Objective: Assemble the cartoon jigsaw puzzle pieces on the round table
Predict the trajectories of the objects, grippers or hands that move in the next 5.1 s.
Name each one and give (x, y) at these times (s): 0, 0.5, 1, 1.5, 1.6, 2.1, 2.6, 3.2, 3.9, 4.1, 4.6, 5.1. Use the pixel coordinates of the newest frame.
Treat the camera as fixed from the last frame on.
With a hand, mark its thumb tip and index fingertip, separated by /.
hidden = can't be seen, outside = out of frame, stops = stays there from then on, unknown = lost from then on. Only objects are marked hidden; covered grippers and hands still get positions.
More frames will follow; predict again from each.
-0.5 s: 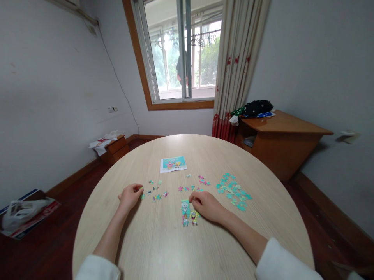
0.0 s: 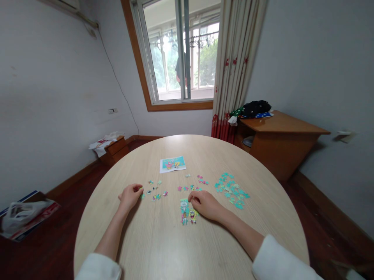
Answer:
left hand: (142, 189)/(142, 188) (142, 189)/(142, 188) (145, 189)/(145, 187) (145, 183)/(143, 183) (144, 181)/(143, 183) (144, 181)/(143, 181) (144, 183)/(144, 182) (141, 188)/(144, 186) stops
right hand: (194, 200)/(188, 203) (195, 201)/(188, 204) (195, 201)/(188, 204) (194, 201)/(189, 204) (194, 201)/(189, 204) (194, 201)/(190, 205) (195, 201)/(190, 204) (196, 194)/(192, 196) (206, 184)/(201, 183) stops

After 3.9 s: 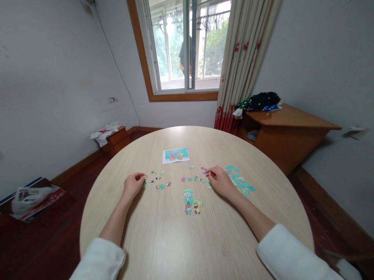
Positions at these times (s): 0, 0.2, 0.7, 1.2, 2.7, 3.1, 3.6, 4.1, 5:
right hand: (210, 176)/(205, 175) (210, 177)/(204, 173) (212, 177)/(206, 173) (211, 177)/(205, 172) (208, 178)/(203, 174) (208, 179)/(202, 174) (208, 179)/(202, 174) (208, 180)/(202, 175) (199, 170)/(193, 167)

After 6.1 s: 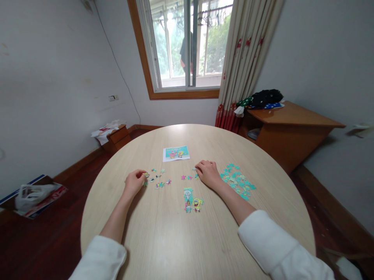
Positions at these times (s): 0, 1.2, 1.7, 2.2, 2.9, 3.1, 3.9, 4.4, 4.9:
pale blue puzzle piece: (194, 169) (195, 169) (194, 170) (195, 169) (196, 167) (201, 163) stops
right hand: (197, 169)/(195, 169) (197, 170)/(196, 169) (197, 170)/(195, 170) (197, 170)/(194, 170) (197, 169)/(193, 167) (200, 165)/(197, 162) (202, 164)/(199, 159) (201, 164)/(201, 161) (200, 163)/(201, 164)

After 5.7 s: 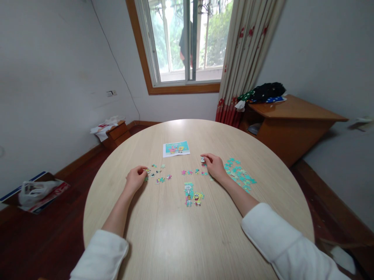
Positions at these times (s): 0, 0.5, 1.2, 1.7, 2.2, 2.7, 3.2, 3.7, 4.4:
pale blue puzzle piece: (203, 159) (202, 159) (197, 173) (193, 181) (194, 179) (192, 187) (190, 195) (189, 198) (189, 198)
right hand: (203, 157)/(199, 157) (201, 157)/(200, 157) (197, 173)/(196, 174) (194, 182)/(193, 185) (194, 179)/(194, 181) (192, 189)/(193, 191) (192, 196)/(193, 201) (194, 199)/(190, 204) (194, 200)/(190, 205)

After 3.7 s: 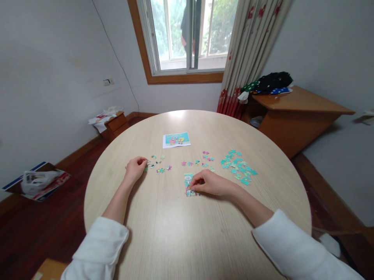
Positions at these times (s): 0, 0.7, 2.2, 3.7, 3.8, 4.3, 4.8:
pale blue puzzle piece: (189, 188) (189, 188) (189, 180) stops
left hand: (146, 161)/(148, 162) (146, 161)/(148, 162) (145, 161)/(147, 161) (154, 159)/(150, 158) (154, 158)/(150, 158) (146, 159)/(142, 159) (146, 162)/(142, 162)
right hand: (193, 189)/(190, 194) (193, 190)/(190, 194) (189, 185)/(189, 181) (193, 176)/(188, 177) (194, 176)/(188, 177) (194, 178)/(188, 179) (193, 180)/(189, 181)

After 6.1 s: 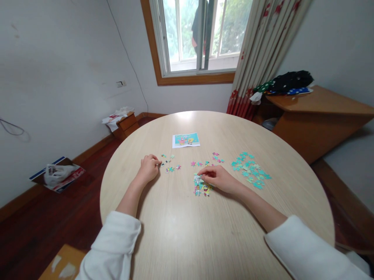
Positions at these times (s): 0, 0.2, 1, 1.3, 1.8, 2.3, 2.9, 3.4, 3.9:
pale blue puzzle piece: (199, 177) (199, 175) (203, 167) (202, 166) (204, 166) (205, 164) (205, 165) (203, 165) (201, 168)
left hand: (157, 164)/(162, 165) (158, 163)/(162, 166) (160, 161)/(160, 163) (159, 162)/(159, 165) (160, 160)/(159, 164) (161, 158)/(158, 163) (169, 162)/(166, 167) (189, 170)/(189, 170) (198, 176)/(201, 169)
right hand: (201, 179)/(197, 178) (201, 176)/(197, 176) (203, 168)/(201, 168) (204, 168)/(199, 166) (204, 167)/(200, 166) (205, 166)/(202, 165) (205, 166)/(203, 166) (203, 168)/(200, 167) (201, 170)/(197, 168)

